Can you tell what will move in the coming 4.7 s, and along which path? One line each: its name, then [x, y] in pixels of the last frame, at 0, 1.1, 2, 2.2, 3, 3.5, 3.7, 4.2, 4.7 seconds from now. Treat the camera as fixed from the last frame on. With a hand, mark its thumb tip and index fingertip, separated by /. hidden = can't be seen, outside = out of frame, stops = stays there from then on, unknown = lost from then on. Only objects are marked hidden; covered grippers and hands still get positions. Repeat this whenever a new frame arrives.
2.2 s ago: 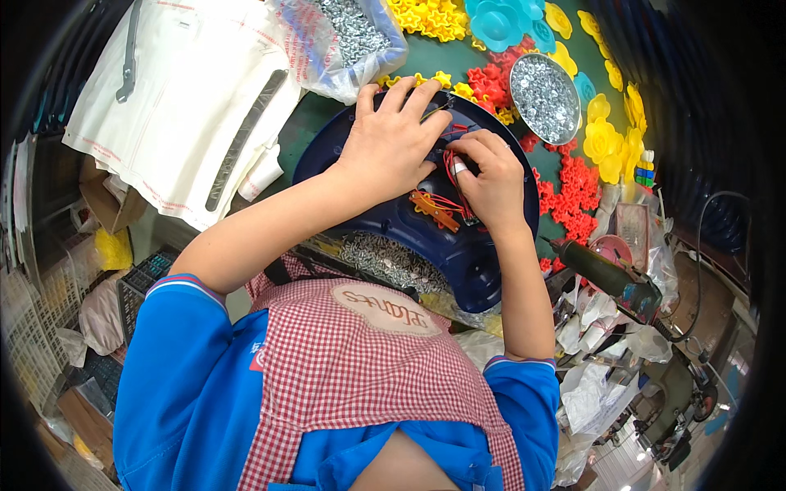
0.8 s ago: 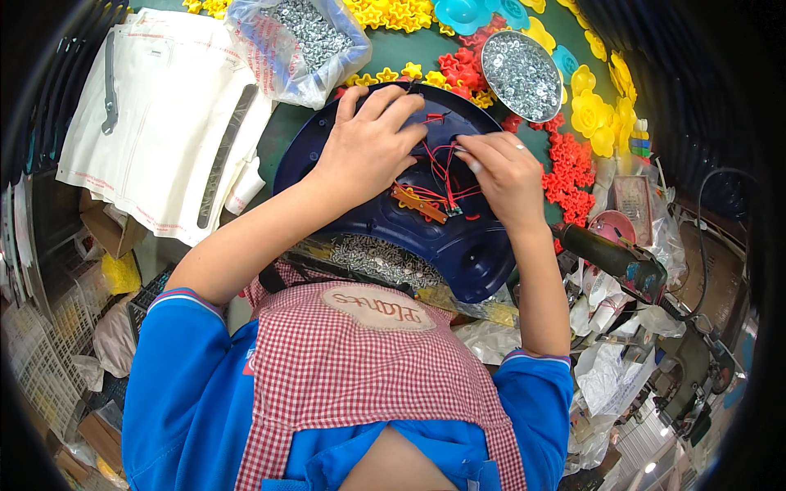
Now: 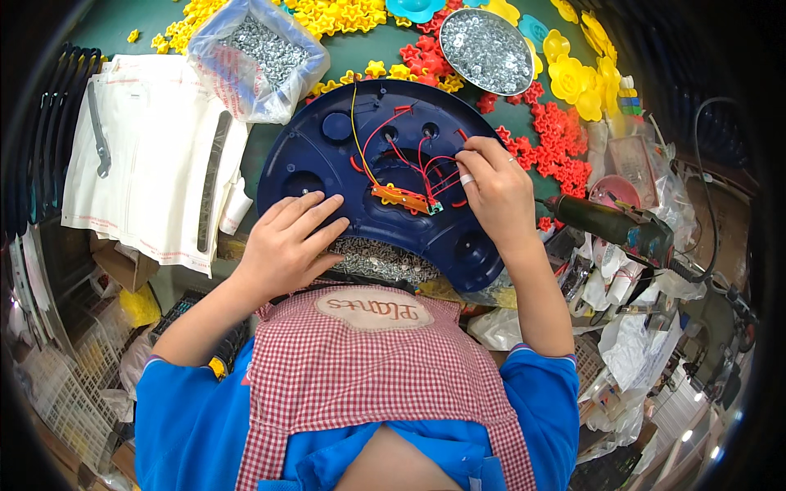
left hand: [332, 247]/[341, 222] [330, 230]/[333, 219] unknown
right hand: [466, 167]/[461, 155] [496, 158]/[496, 136] [464, 162]/[455, 154] [449, 148]/[440, 139] [336, 178]/[318, 171] [135, 293]/[134, 294] [128, 269]/[130, 272] [148, 227]/[146, 217] [152, 207]/[158, 186]

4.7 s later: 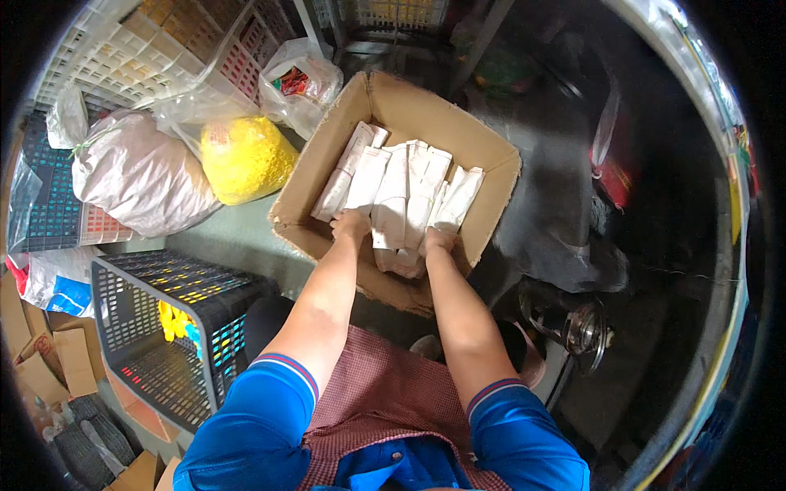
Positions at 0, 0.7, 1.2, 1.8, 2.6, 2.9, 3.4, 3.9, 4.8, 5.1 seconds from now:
white paper roll of wire harnesses: [366, 179] [393, 188] [395, 189] [398, 184] [353, 174] [310, 204] hidden hidden hidden hidden
white paper roll: [391, 196] [423, 202] [420, 198] [423, 193] [388, 235] [331, 361] hidden hidden outside outside
bunch of white paper rolls: [427, 194] [459, 210] [458, 203] [442, 191] [452, 203] [517, 280] outside hidden hidden hidden
left hand: [383, 224]/[365, 213] [388, 219]/[378, 220] [410, 224]/[400, 228] [410, 216]/[405, 220] [371, 227]/[387, 228] [307, 310]/[350, 317] outside unknown
right hand: [441, 232]/[468, 243] [425, 236]/[439, 236] [422, 226]/[453, 235] [415, 229]/[444, 223] [447, 255]/[437, 248] [496, 367]/[475, 361] outside unknown

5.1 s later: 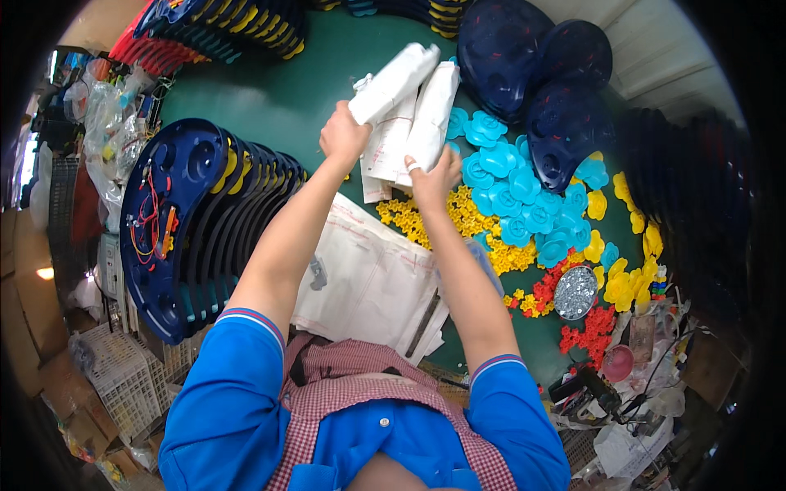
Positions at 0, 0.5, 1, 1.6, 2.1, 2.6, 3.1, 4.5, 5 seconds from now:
white paper roll of wire harnesses: [391, 83] [375, 252] [371, 274] [376, 295] [386, 295] [408, 303] [405, 310] [382, 292] [369, 284]
bunch of white paper rolls: [418, 123] [393, 172] stops
left hand: [367, 128]/[344, 111] [367, 250]/[372, 222] [375, 280]/[368, 252] [358, 276]/[392, 277] [379, 316]/[373, 277] [392, 324]/[391, 276] [389, 319]/[397, 283] [343, 298]/[347, 273] [310, 277]/[312, 252]
right hand: [409, 161]/[450, 147] [378, 274]/[389, 241] [379, 322]/[381, 315] [360, 321]/[374, 294] [397, 330]/[405, 315] [427, 331]/[436, 330] [422, 335]/[427, 336] [401, 311]/[404, 303] [348, 290]/[344, 280]

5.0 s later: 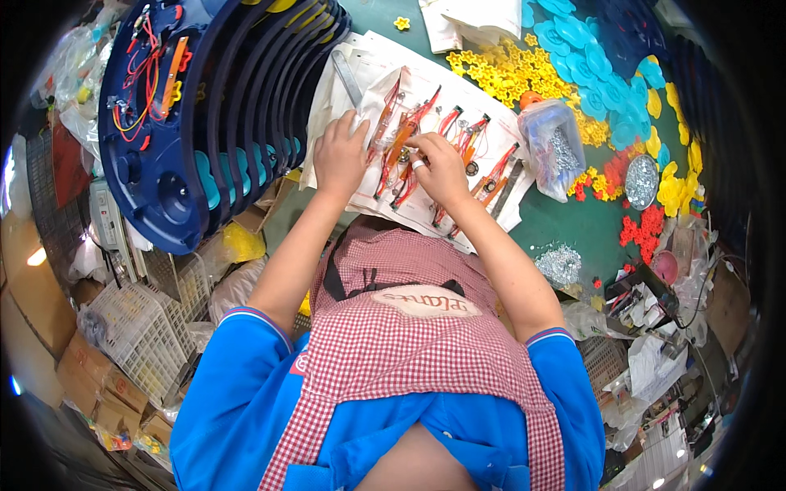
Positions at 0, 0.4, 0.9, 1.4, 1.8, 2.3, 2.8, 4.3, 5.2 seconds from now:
grey metal bar with hooked end: [348, 81] [348, 81] [358, 83] [338, 68] [355, 102] [331, 85] [349, 113] stops
left hand: [360, 147]/[363, 115] [349, 128]/[341, 122] [371, 113]/[358, 105] [336, 104]/[328, 101] [352, 131]/[347, 127] [349, 121]/[330, 96] [493, 296]/[504, 293] [536, 263]/[554, 239] [602, 121]/[604, 108]
right hand: [414, 156]/[408, 144] [395, 157]/[380, 127] [397, 147]/[394, 128] [396, 134]/[380, 110] [380, 125]/[362, 95] [447, 189]/[446, 163] [594, 288]/[606, 305] [559, 277]/[570, 262] [662, 191]/[672, 186]

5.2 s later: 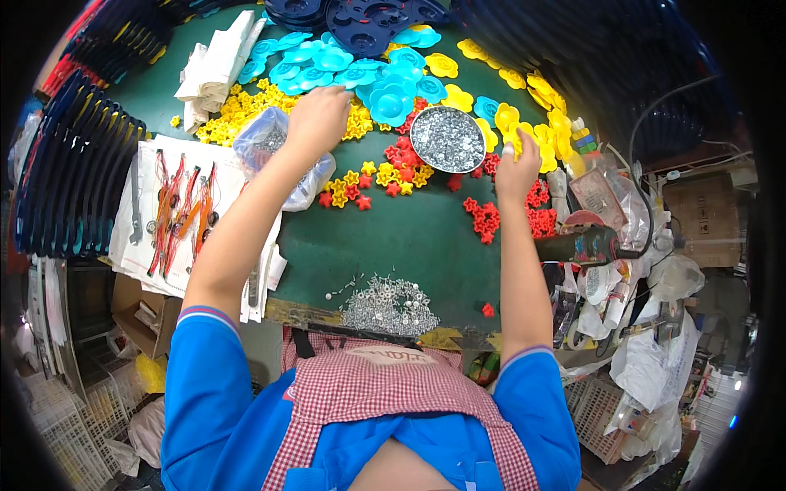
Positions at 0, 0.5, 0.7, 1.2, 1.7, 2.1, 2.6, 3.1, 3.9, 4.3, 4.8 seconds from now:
navy plastic toy tray: [378, 20] [378, 20] hidden hidden hidden [366, 36] [422, 200] [454, 217] [394, 230] [396, 228] [401, 232]
bag-lined plastic tub of screws: [276, 153] [276, 153] [276, 153] [276, 153] [276, 153] [276, 153] [276, 153] [283, 155] [292, 157] stops
blue plastic flower: hidden hidden [345, 84] [328, 238] [325, 238] [325, 238] [325, 238] [325, 238] hidden hidden hidden
yellow plastic flower: [518, 139] [525, 136] [514, 141] [452, 271] [450, 271] [447, 278] [446, 278] [446, 278] hidden hidden hidden
left hand: [347, 107]/[348, 94] [354, 89]/[351, 75] [347, 82]/[348, 69] [315, 266]/[321, 242] [397, 325]/[422, 273] [346, 42]/[332, 45] [275, 193]/[280, 168] [318, 187]/[265, 150] [304, 246]/[286, 215] [311, 226]/[297, 201] [312, 218]/[310, 202]
right hand: [507, 144]/[519, 130] [537, 134]/[545, 131] [519, 143]/[517, 138] [474, 323]/[482, 305] [449, 278]/[451, 258] [443, 288]/[446, 268] [546, 254]/[509, 231] [551, 290]/[532, 265] [471, 279]/[493, 237] [469, 279]/[486, 248] [481, 282]/[499, 254]

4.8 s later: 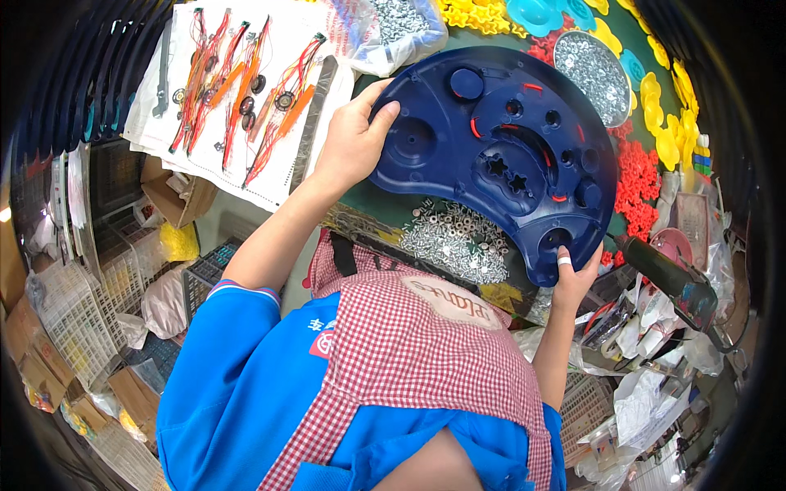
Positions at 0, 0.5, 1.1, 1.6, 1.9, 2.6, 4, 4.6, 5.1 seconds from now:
navy plastic toy tray: [510, 160] [502, 173] stops
small yellow plastic star: hidden hidden [505, 97] [492, 188] stops
small red plastic star: hidden hidden hidden [525, 195] [504, 195] stops
left hand: [398, 104]/[399, 83] [394, 122]/[387, 95] [487, 101]/[491, 85] [479, 196]/[487, 180] [479, 193]/[488, 174] [438, 256]/[451, 253] [475, 188]/[484, 177] [287, 116]/[285, 111] [299, 131]/[296, 122]
right hand: [562, 247]/[590, 226] [553, 260]/[585, 234] [606, 162]/[607, 150] [518, 204]/[531, 185] [502, 209]/[513, 197] [475, 268]/[473, 259] [519, 201]/[523, 197] [536, 204]/[541, 198] [628, 302]/[652, 297]

